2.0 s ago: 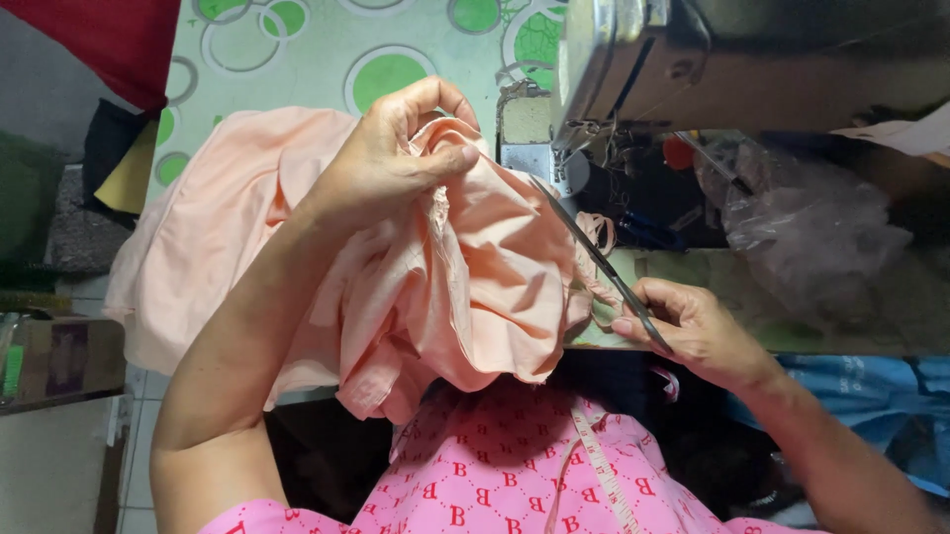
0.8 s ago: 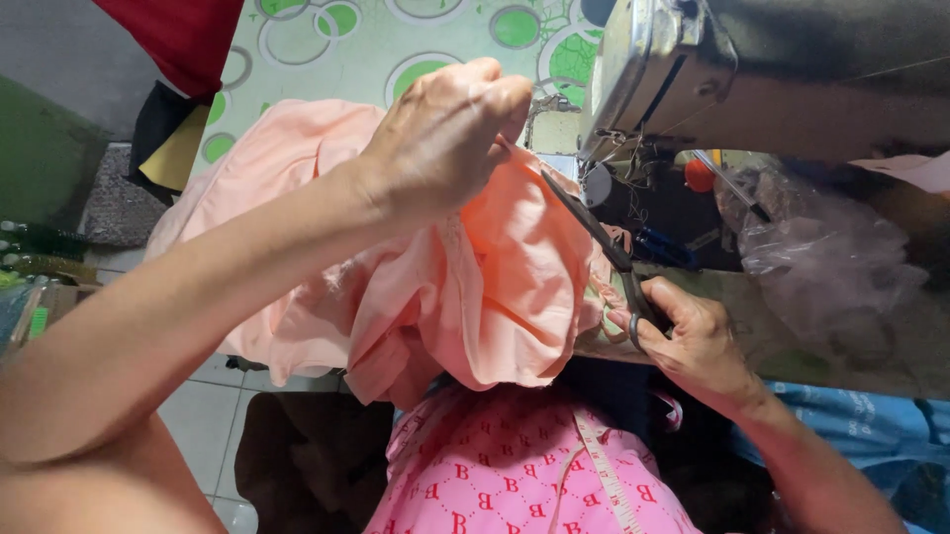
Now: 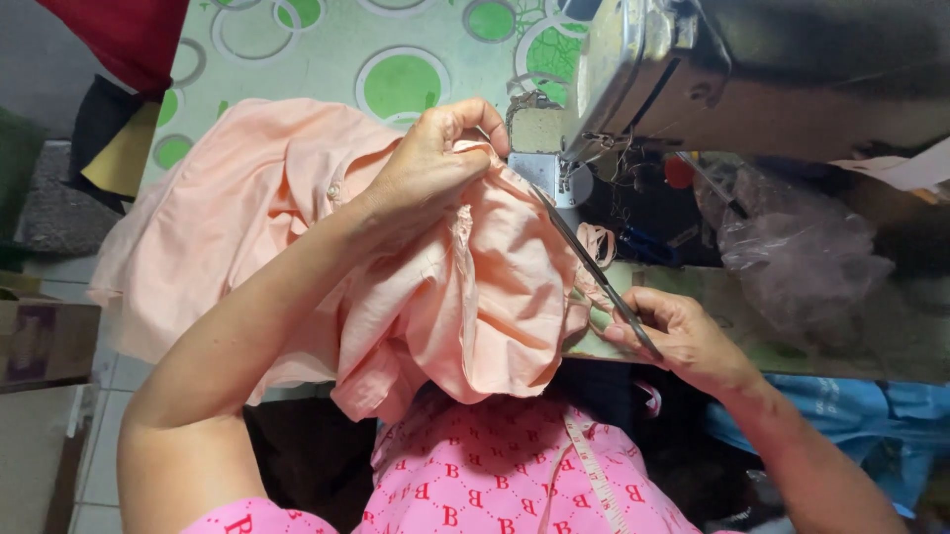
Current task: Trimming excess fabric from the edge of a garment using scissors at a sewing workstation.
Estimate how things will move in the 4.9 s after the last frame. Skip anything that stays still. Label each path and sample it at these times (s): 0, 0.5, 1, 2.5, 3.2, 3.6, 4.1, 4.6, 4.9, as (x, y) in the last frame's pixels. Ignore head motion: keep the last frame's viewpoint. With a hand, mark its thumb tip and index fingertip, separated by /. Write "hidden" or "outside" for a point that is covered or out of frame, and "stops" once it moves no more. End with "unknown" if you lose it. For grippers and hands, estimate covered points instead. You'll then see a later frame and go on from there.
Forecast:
large metal scissors: (592, 268) (594, 265) (586, 255) (583, 249) (584, 243) (594, 232) (595, 232) (592, 265) (594, 253)
peach garment: (364, 260) (355, 256) (345, 256) (339, 259) (342, 260) (333, 266) (322, 283) (341, 263) (332, 260)
left hand: (475, 170)/(502, 157) (513, 172)/(505, 147) (505, 169)/(498, 141) (497, 177)/(492, 137) (492, 174)/(485, 129) (443, 189)/(446, 153) (374, 232)/(366, 210) (464, 152)/(447, 165) (425, 147)/(448, 140)
right hand: (606, 332)/(625, 337) (609, 329)/(641, 333) (607, 317)/(632, 322) (603, 316)/(631, 314) (592, 305)/(617, 306) (609, 298)/(641, 301) (612, 302)/(621, 299) (606, 333)/(625, 339) (607, 322)/(623, 324)

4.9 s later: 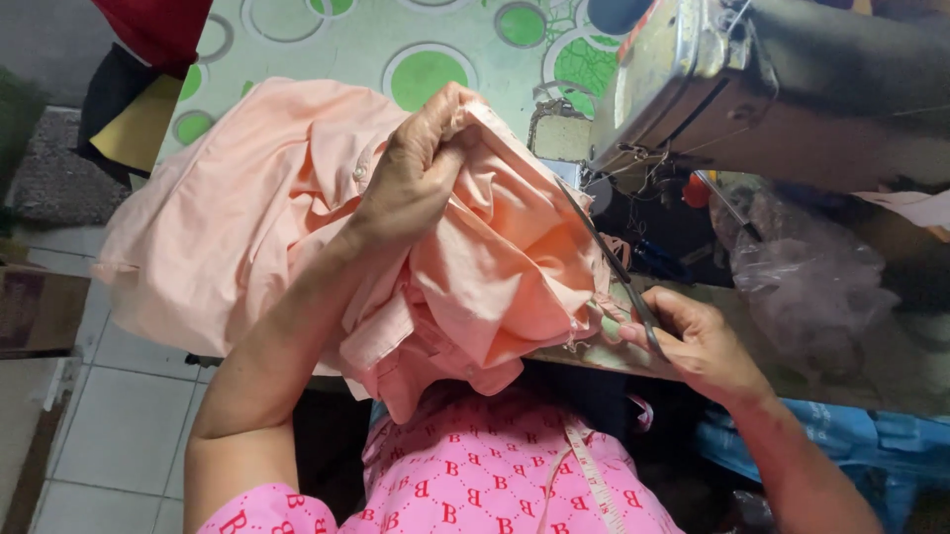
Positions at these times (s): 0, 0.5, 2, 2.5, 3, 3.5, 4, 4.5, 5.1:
large metal scissors: (613, 263) (612, 273) (604, 255) (603, 250) (601, 245) (607, 244) (590, 232) (594, 234) (584, 224)
left hand: (466, 142)/(492, 136) (516, 144)/(504, 149) (517, 171)/(503, 132) (520, 174)/(507, 129) (522, 175)/(504, 121) (512, 153)/(496, 109) (504, 152)/(489, 106) stops
right hand: (621, 331)/(637, 335) (619, 340)/(642, 345) (625, 315)/(644, 318) (625, 318)/(654, 318) (618, 305)/(646, 305) (624, 308)/(655, 312) (612, 295)/(635, 298) (612, 302)/(640, 305) (600, 292)/(632, 293)

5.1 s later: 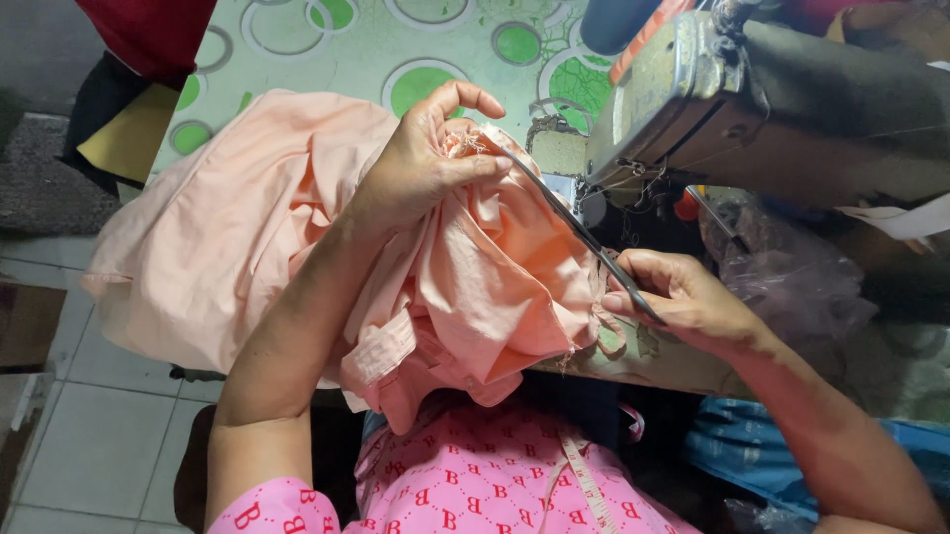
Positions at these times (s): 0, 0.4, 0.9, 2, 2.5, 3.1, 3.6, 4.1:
large metal scissors: (585, 237) (594, 242) (591, 244) (584, 233) (583, 233) (572, 224) (566, 212) (564, 210)
peach garment: (356, 258) (361, 258) (370, 257) (377, 254) (384, 258) stops
left hand: (511, 168)/(500, 121) (500, 146)/(485, 103) (507, 142)/(498, 99) (495, 138)/(482, 94) (493, 140)/(478, 89) (491, 145)/(479, 90) (490, 150)/(487, 91) (505, 154)/(494, 85)
right hand: (601, 303)/(632, 304) (610, 306)/(641, 310) (610, 308)/(636, 311) (600, 299)/(625, 310) (597, 296)/(612, 300) (586, 288)/(621, 292) (580, 276)/(619, 280) (575, 272)/(591, 278)

